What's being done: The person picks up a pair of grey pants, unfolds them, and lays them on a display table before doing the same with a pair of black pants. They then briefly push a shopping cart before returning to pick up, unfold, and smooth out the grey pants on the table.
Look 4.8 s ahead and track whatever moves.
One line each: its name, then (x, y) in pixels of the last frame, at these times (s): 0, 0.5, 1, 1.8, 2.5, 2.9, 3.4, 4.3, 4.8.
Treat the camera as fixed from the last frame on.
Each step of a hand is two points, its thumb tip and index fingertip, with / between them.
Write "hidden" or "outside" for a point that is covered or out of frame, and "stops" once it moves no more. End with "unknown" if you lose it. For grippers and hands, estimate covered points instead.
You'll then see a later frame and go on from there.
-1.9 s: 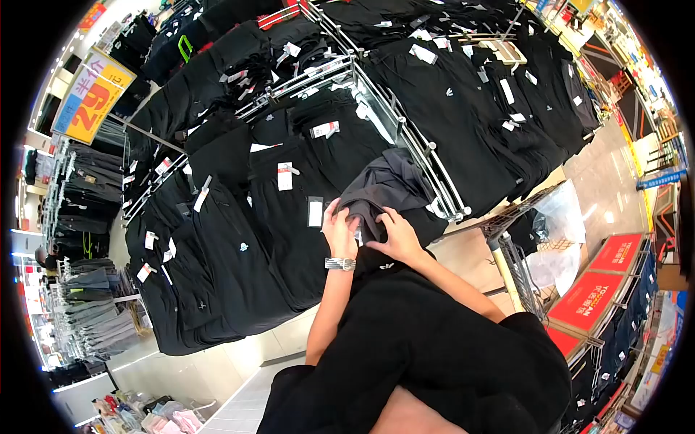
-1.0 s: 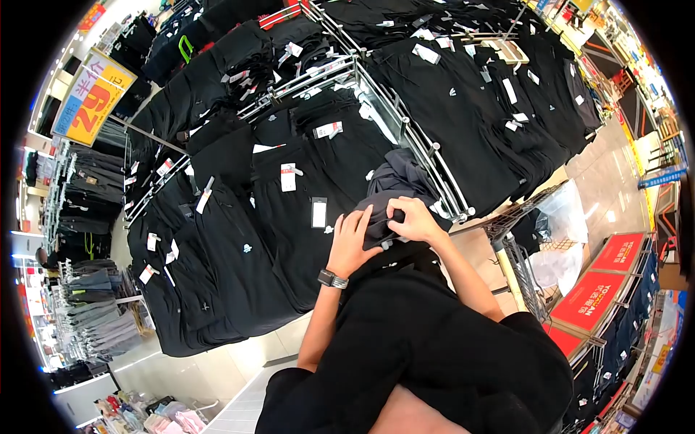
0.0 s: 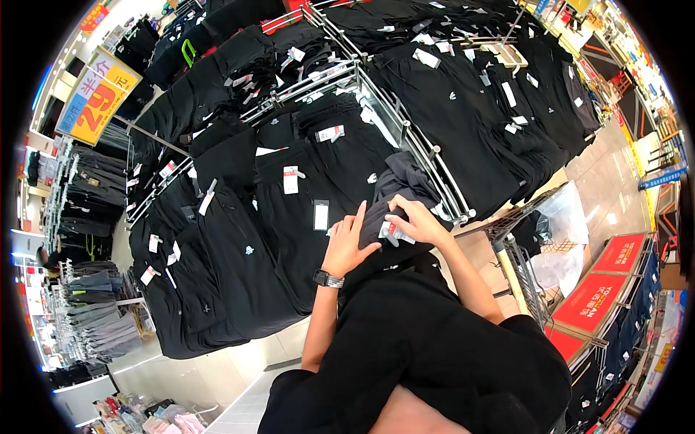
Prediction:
grey pants: (391, 195) (394, 198) (393, 196) (343, 228) (335, 210) (329, 224) (305, 241) (285, 264) (325, 305)
left hand: (377, 242)/(366, 204) (381, 238)/(376, 219) (376, 230)/(369, 223) (276, 221)/(275, 212) (218, 242)/(223, 241) (263, 232)/(260, 243) (216, 277)/(214, 266) (209, 319)/(204, 308) (159, 318)/(150, 304)
right hand: (389, 221)/(395, 212) (382, 216)/(378, 198) (366, 220)/(365, 201) (371, 250)/(372, 239) (429, 150)/(429, 144) (367, 219)/(364, 209) (340, 229)/(341, 222) (297, 255)/(272, 217) (393, 295)/(395, 287)

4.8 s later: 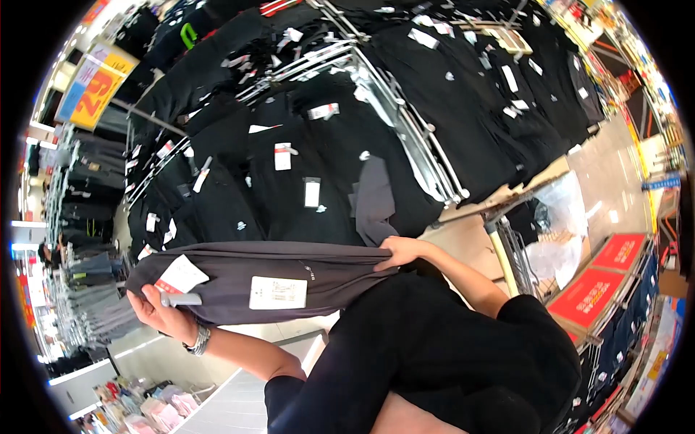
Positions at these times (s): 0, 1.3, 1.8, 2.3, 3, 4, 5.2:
grey pants: (304, 277) (377, 251) (388, 246) (382, 228) (372, 223) (362, 168) (369, 163)
left hand: (143, 285)/(137, 273) (446, 253)/(437, 241) (487, 247)/(481, 236) (449, 108)/(428, 92) (389, 87)/(362, 86) (339, 100)/(334, 82) (370, 227)/(366, 233)
right hand: (377, 271)/(381, 264) (443, 261)/(432, 249) unknown

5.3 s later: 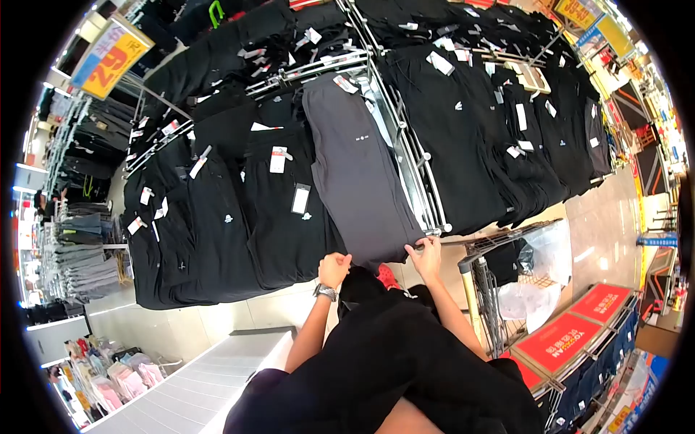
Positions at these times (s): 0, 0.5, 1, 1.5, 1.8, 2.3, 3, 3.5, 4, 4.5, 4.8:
shopping cart: (515, 279) (515, 279) (515, 279) (517, 288) (512, 290) (485, 292) (439, 289) (416, 273) (406, 282) (396, 291) (381, 314)
left hand: (350, 256)/(345, 260) (363, 261)/(357, 270) (360, 306)/(359, 307) (294, 351)/(292, 351) (285, 351)/(289, 352) (281, 341)/(283, 339) (234, 293)/(237, 295) (187, 280)/(187, 279) unknown
right hand: (408, 247)/(420, 243) (419, 243)/(424, 242) (408, 284)/(414, 278) (482, 286)/(499, 285) (467, 295)/(465, 310) (406, 322)/(410, 326) (338, 318)/(345, 326) (326, 312)/(332, 313) unknown

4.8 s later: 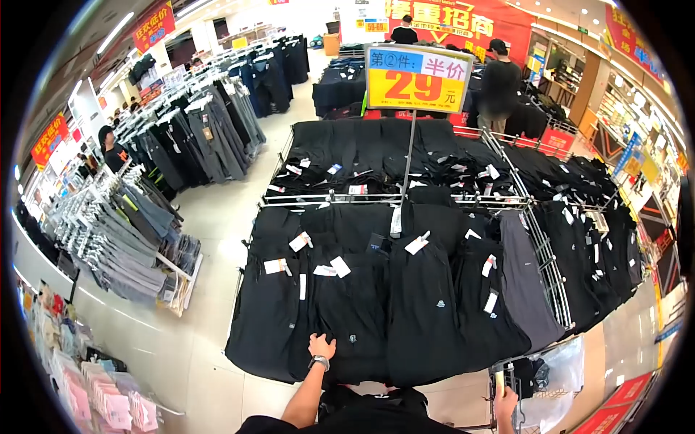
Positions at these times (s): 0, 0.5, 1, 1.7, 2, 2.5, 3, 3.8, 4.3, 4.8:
shopping cart: (538, 385) (528, 395) stops
left hand: (335, 340)/(326, 333) (324, 336)/(320, 338) (327, 336)/(322, 337) (326, 340)/(323, 337) (327, 339)/(324, 336) (327, 338)/(323, 336) (327, 339)/(321, 335) (327, 335)/(321, 330) (333, 327)/(327, 316) (331, 327)/(326, 317)
right hand: (498, 387)/(500, 394) (496, 384)/(500, 393) (434, 346)/(437, 345) (374, 338)/(381, 330) (373, 339)/(380, 332) (371, 324)/(377, 318) (369, 289)/(380, 282) (368, 286)/(378, 280) (366, 296)/(372, 291) (363, 288)/(376, 282)

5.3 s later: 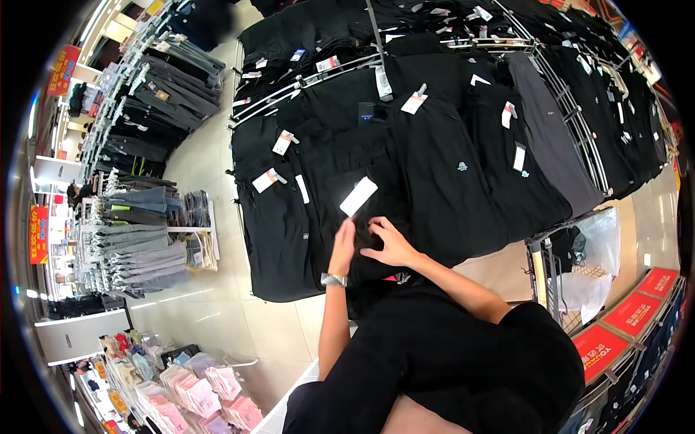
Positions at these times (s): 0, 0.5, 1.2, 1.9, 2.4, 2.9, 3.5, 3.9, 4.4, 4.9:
black pants: (369, 222) (367, 237) (394, 241) (399, 241) (405, 243) (402, 248) (415, 243) (417, 239) (413, 245) (408, 244)
left hand: (353, 223)/(357, 215) (325, 238)/(329, 250) (343, 278)/(341, 266) (379, 269)/(368, 254) (386, 275)/(372, 259) (337, 268)/(340, 256) (369, 290)/(368, 274) (375, 289)/(369, 274) (352, 276)/(355, 265) (368, 292)/(362, 276)
right hand: (365, 250)/(369, 229) (381, 216)/(391, 213) (440, 235)/(444, 223) (425, 240)/(422, 227) (440, 233)/(434, 226) (461, 217)/(451, 209) (471, 234)/(463, 220) (469, 231)/(465, 216) (465, 234)/(454, 219) (454, 247)/(450, 226)

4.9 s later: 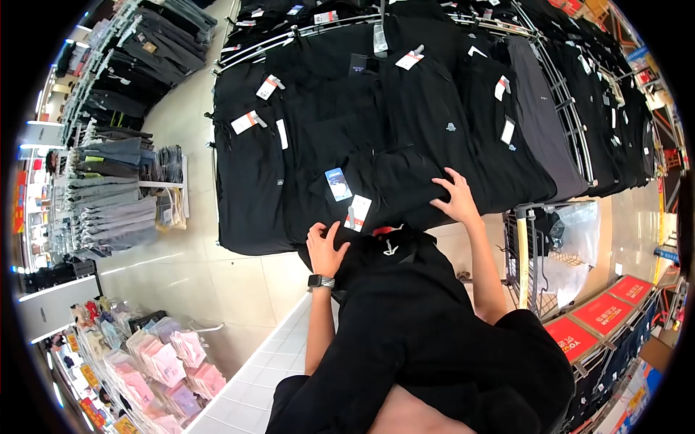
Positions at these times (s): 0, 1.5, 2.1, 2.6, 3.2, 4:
black pants: (389, 195) (381, 191) (376, 209) (366, 229) (347, 223) (331, 187)
left hand: (343, 243)/(338, 224) (367, 216)/(363, 190) (352, 222)/(343, 206) (373, 252)/(355, 230) (273, 124)/(242, 117) (290, 123)/(266, 116)
right hand: (437, 202)/(435, 180) (388, 222)/(393, 202) (398, 201)/(409, 189) (377, 221)/(376, 219) (371, 261)/(367, 265) (364, 188)/(359, 180)

